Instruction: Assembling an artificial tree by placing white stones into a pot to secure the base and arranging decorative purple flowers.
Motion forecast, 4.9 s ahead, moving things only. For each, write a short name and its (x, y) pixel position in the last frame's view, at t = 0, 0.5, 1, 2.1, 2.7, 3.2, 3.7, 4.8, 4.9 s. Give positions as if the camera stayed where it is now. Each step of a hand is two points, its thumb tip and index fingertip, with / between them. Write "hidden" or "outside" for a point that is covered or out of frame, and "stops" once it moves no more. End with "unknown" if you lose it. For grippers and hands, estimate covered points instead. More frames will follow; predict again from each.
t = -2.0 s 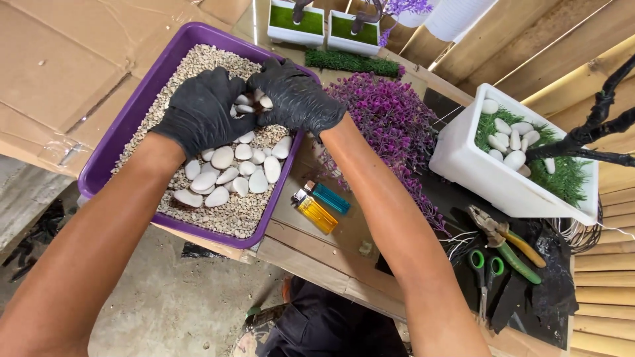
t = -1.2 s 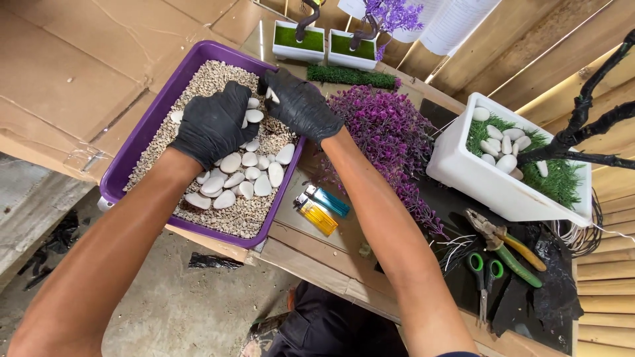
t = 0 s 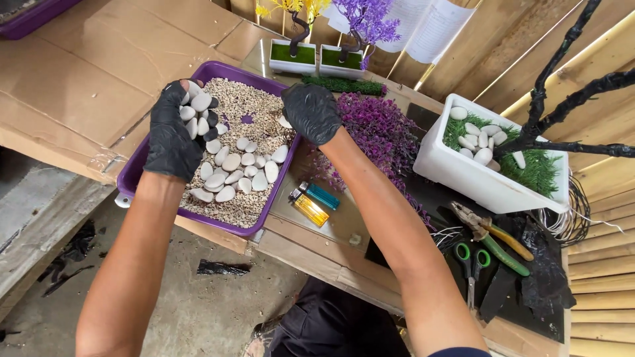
handful of smooth white stones: (196, 110) (209, 111) (226, 117) (225, 122) (224, 117) (320, 88) (480, 96) hidden hidden
small handful of white stones: hidden hidden hidden (277, 112) (329, 135) (600, 193) (520, 154) stops
left hand: (191, 81)/(203, 85) (223, 103)/(218, 94) (243, 121)/(237, 111) (243, 123)/(237, 111) (241, 120)/(236, 108) (336, 92)/(331, 79) (486, 100)/(486, 88) (503, 140)/(506, 130) (505, 141)/(509, 133)
right hand: (293, 108)/(295, 104) (274, 120)/(281, 101) (264, 121)/(272, 99) (269, 124)/(279, 108) (350, 162)/(332, 118) (566, 189)/(571, 179) (519, 124)/(521, 112) (523, 151)/(531, 138) (523, 152)/(531, 139)

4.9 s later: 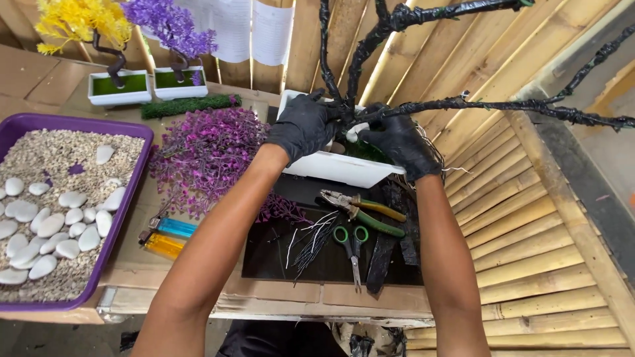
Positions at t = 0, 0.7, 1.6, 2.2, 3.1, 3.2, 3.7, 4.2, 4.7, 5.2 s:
small handful of white stones: (356, 132) (377, 129) (379, 125) (381, 127) (384, 130) (384, 130) (384, 129) (384, 127) hidden hidden
left hand: (339, 125)/(341, 116) (335, 127)/(335, 109) (336, 126)/(334, 108) (329, 120)/(335, 107) (333, 119)/(338, 113) (334, 114)/(338, 111) (333, 116)/(333, 113) (334, 116)/(335, 119) (337, 133)/(336, 114) (327, 119)/(326, 109)
right hand: (355, 131)/(359, 117) (376, 127)/(386, 121) (380, 123)/(384, 113) (348, 130)/(358, 121) (386, 130)/(390, 125) (385, 126)/(387, 121) (386, 124)/(391, 124) (371, 123)/(376, 118) (363, 117)/(368, 107) (343, 113)/(342, 106)

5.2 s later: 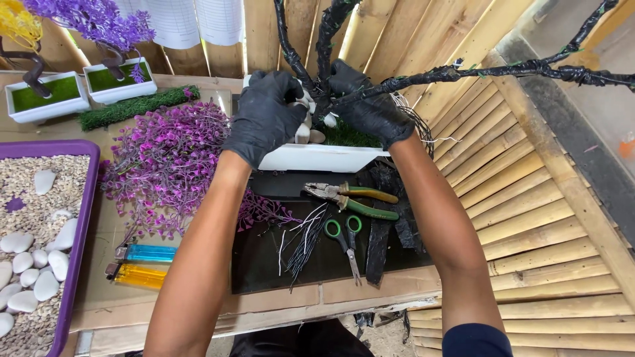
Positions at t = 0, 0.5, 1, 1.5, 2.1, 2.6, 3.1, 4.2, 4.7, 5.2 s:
small handful of white stones: hidden hidden (367, 110) (365, 110) (364, 110) (366, 109) (364, 124) (371, 126) stops
left hand: (300, 105)/(297, 93) (289, 96)/(288, 86) (284, 100)/(292, 88) (287, 96)/(291, 93) (287, 94)/(291, 93) (294, 93)/(294, 86) (287, 99)/(291, 92) (285, 100)/(283, 90) (296, 104)/(297, 95) (301, 100)/(295, 84)
right hand: (318, 97)/(316, 88) (319, 89)/(309, 88) (363, 86)/(358, 85) (374, 121)/(372, 121) (372, 128)/(368, 127) (366, 132)/(371, 124) (373, 135)/(369, 117) (324, 99)/(321, 88) (330, 104)/(318, 97) (326, 92)/(333, 74)

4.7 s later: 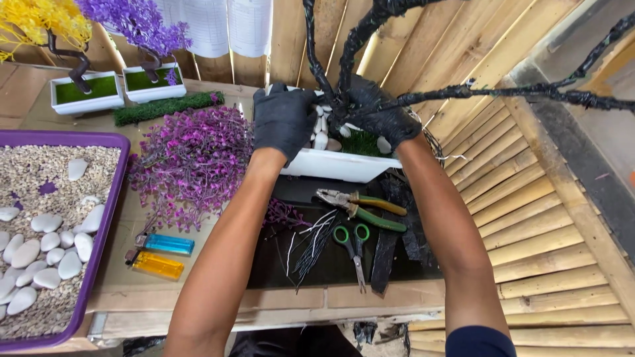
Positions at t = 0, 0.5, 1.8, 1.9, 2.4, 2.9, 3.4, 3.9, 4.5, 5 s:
handful of smooth white stones: (319, 115) (322, 103) (314, 107) (315, 108) (317, 109) (320, 121) hidden hidden (325, 132) (328, 126)
small handful of white stones: (388, 134) (388, 134) (391, 121) (389, 121) (390, 115) hidden hidden hidden hidden hidden
left hand: (314, 112)/(316, 104) (320, 109)/(316, 94) (322, 107)/(314, 88) (321, 108)/(313, 90) (315, 109)/(316, 95) (322, 134)/(324, 116) (325, 141)/(327, 125) (323, 141)/(322, 126) (329, 139)/(327, 125) (333, 130)/(325, 122)
right hand: (347, 115)/(335, 108) (344, 103)/(352, 87) (382, 153)/(381, 151) (381, 154)/(379, 150) (371, 150)/(371, 139) (343, 130)/(348, 114) (350, 137)/(352, 128) (337, 146)/(337, 137) (334, 138)/(337, 129) (330, 137)/(336, 128)

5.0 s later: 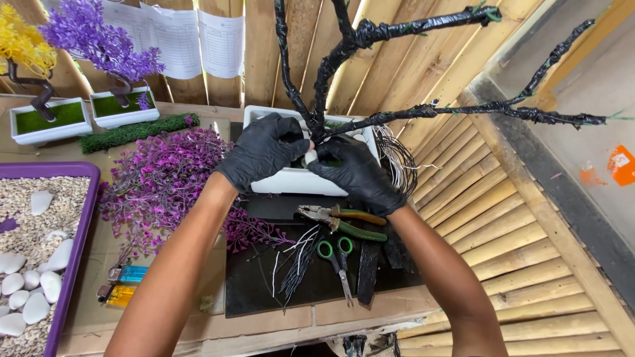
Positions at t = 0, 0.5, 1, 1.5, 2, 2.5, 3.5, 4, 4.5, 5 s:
handful of smooth white stones: (306, 145) hidden hidden hidden hidden hidden (306, 136) (307, 131) (301, 132) (297, 131)
left hand: (311, 148)/(303, 141) (308, 139)/(296, 140) (308, 138)/(297, 138) (302, 147)/(300, 141) (308, 157)/(302, 147) (315, 173)/(308, 164) (315, 155)/(308, 153) (305, 148)/(301, 145) (294, 131)/(290, 132) (284, 127)/(280, 108)
right hand: (308, 156)/(313, 147) (352, 168)/(354, 159) (340, 169)/(337, 165) (333, 162)/(331, 155) (301, 160)/(306, 150) (315, 159)/(321, 149) (324, 160)/(326, 150) (322, 162)/(325, 158) (335, 137)/(343, 134) (327, 143)/(333, 132)

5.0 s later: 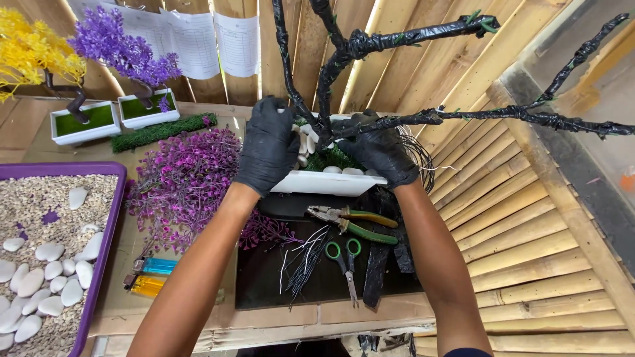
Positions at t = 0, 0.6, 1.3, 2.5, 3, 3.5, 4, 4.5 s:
left hand: (294, 133)/(290, 115) (311, 147)/(309, 136) (290, 136)/(287, 122) (277, 130)/(269, 127) (277, 129)/(274, 118) (284, 137)/(285, 124) (281, 130)/(283, 117) (269, 141)/(257, 131)
right hand: (337, 148)/(344, 137) (322, 138)/(322, 128) (327, 136)/(328, 120) (331, 126)/(327, 119) (319, 127)/(327, 117) (320, 139)/(322, 129) (323, 122)/(323, 119) (340, 127)/(331, 110)

